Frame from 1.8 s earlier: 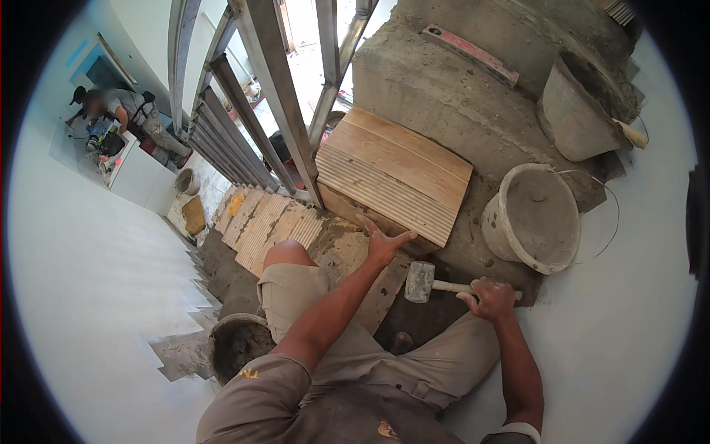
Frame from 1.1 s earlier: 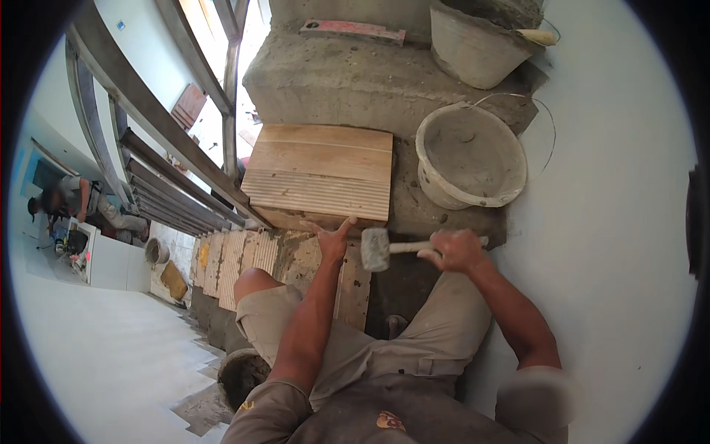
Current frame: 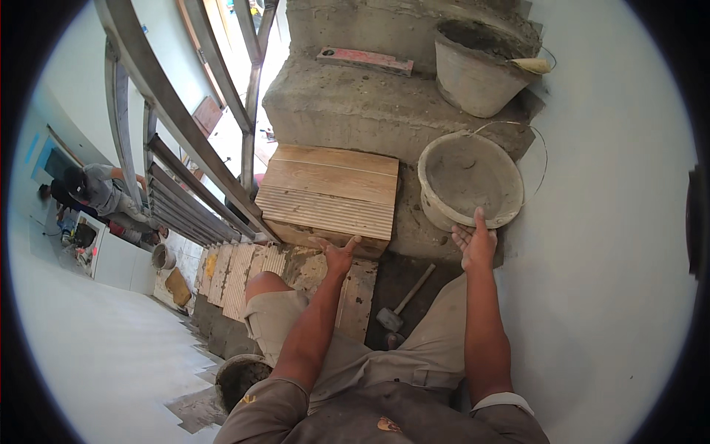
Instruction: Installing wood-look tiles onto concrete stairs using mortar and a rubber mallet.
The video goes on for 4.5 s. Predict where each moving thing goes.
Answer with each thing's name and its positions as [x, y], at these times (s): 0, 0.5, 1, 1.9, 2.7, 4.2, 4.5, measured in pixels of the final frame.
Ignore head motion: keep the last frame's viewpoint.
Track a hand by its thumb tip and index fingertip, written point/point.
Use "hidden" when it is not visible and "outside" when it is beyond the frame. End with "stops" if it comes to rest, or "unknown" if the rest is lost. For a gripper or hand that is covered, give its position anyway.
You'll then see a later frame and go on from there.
rubber mallet: [402, 305] [402, 305] [402, 305] [402, 305] [402, 305] [400, 308] [414, 277]
pale bucket with wire handle: [469, 182] [479, 190] [478, 193] [483, 226] [366, 59] stops
right hand: [481, 211]/[480, 216] [506, 219]/[507, 226] [490, 221]/[481, 224] [500, 272]/[501, 271] [383, 47]/[378, 57] [408, 311]/[409, 304] [425, 287]/[437, 278]

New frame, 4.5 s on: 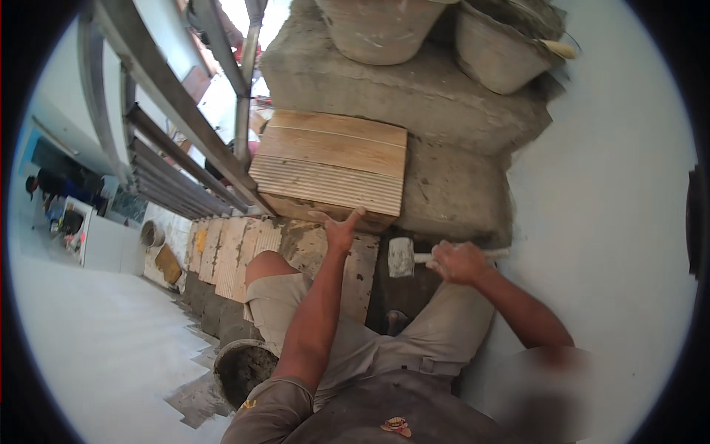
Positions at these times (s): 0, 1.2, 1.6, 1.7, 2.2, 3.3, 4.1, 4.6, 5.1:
rubber mallet: [420, 258] [415, 238] [398, 276] [407, 271] [407, 246] [423, 205] [437, 194] [431, 205] [437, 222]
right hand: [430, 267]/[442, 258] [425, 252]/[440, 240] [418, 274]/[431, 256] [423, 259]/[437, 243] [415, 255]/[430, 250] [426, 205]/[406, 214] [429, 195]/[413, 206] [429, 205]/[411, 213] [432, 238]/[432, 243]

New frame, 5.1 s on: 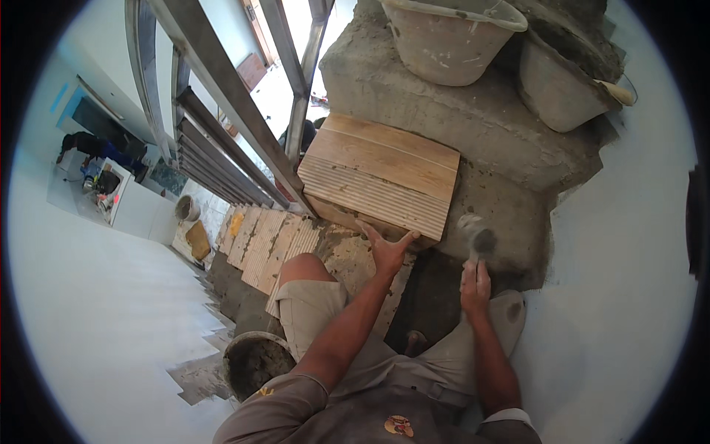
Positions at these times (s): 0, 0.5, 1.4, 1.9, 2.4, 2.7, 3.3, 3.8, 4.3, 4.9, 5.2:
rubber mallet: [476, 250] [450, 287] [454, 266] [441, 288] [494, 221] [488, 196] [480, 181] [493, 188] [532, 215] [552, 222] [550, 214]
right hand: [468, 263]/[466, 267] [461, 292]/[478, 285] [460, 285]/[475, 270] [452, 289]/[471, 274] [491, 235]/[483, 247] [491, 187]/[484, 188] [478, 174]/[474, 177] [492, 180]/[488, 182] [532, 208]/[527, 222] [555, 241]/[559, 238] [552, 235]/[557, 232]

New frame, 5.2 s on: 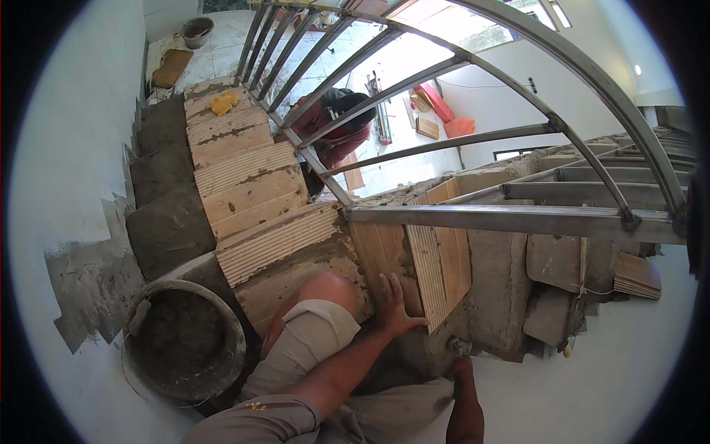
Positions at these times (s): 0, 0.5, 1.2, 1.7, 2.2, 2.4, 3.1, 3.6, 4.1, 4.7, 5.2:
rubber mallet: [459, 352] [462, 356] [460, 359] [454, 357] [441, 348] [444, 348] [455, 345] [463, 378] [464, 365] [379, 385] [395, 373]
right hand: [451, 365]/[454, 365] [456, 379]/[458, 374] [457, 384]/[457, 380] [446, 373]/[449, 372] [439, 347]/[434, 344] [440, 346]/[436, 341] [436, 347]/[430, 336] [450, 364]/[443, 364] [438, 361]/[447, 353] [360, 371]/[360, 369] [267, 443]/[263, 443]

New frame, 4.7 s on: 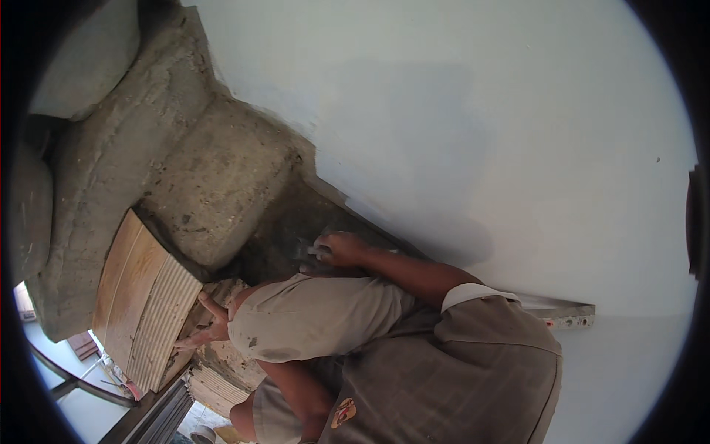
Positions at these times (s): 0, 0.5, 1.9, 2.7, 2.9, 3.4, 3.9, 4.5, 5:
rubber mallet: [322, 253] [296, 233] [296, 233] [296, 233] [287, 243] [211, 293] [227, 320] stops
silver spirit level: [549, 315] [503, 314] [380, 250] hidden hidden hidden [322, 216] stops
right hand: [318, 260]/[319, 250] [460, 299]/[462, 296] [388, 251]/[382, 233] [379, 207]/[377, 195] [343, 226]/[338, 213] [254, 242]/[255, 237] [268, 268]/[263, 261] [270, 287]/[251, 277] [266, 284]/[257, 269]

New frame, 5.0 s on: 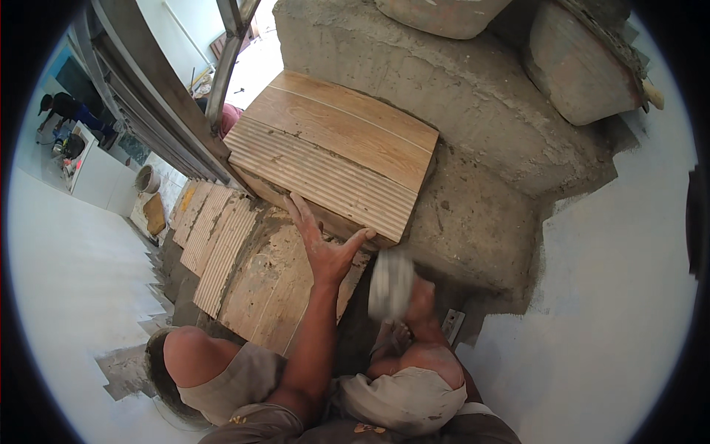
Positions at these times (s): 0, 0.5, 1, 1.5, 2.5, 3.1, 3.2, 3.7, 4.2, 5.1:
rubber mallet: [395, 291] [355, 303] [343, 277] [294, 313] [253, 300] [338, 301] [364, 300] [401, 282] [497, 239] [427, 176]
left hand: [373, 231]/[294, 196] [351, 234]/[286, 196] [346, 228]/[290, 191] [352, 232]/[298, 189] [357, 228]/[295, 194] [337, 231]/[276, 201] [345, 231]/[284, 200] [335, 231]/[274, 203] [386, 248]/[326, 196] [391, 246]/[343, 200]
right hand: [386, 296]/[395, 282] [373, 305]/[381, 294] [385, 287]/[398, 278] [386, 322]/[397, 301] [353, 290]/[372, 270] [362, 325]/[381, 316] [368, 325]/[383, 321] [373, 309]/[377, 313] [463, 261]/[442, 260] [432, 199]/[433, 199]

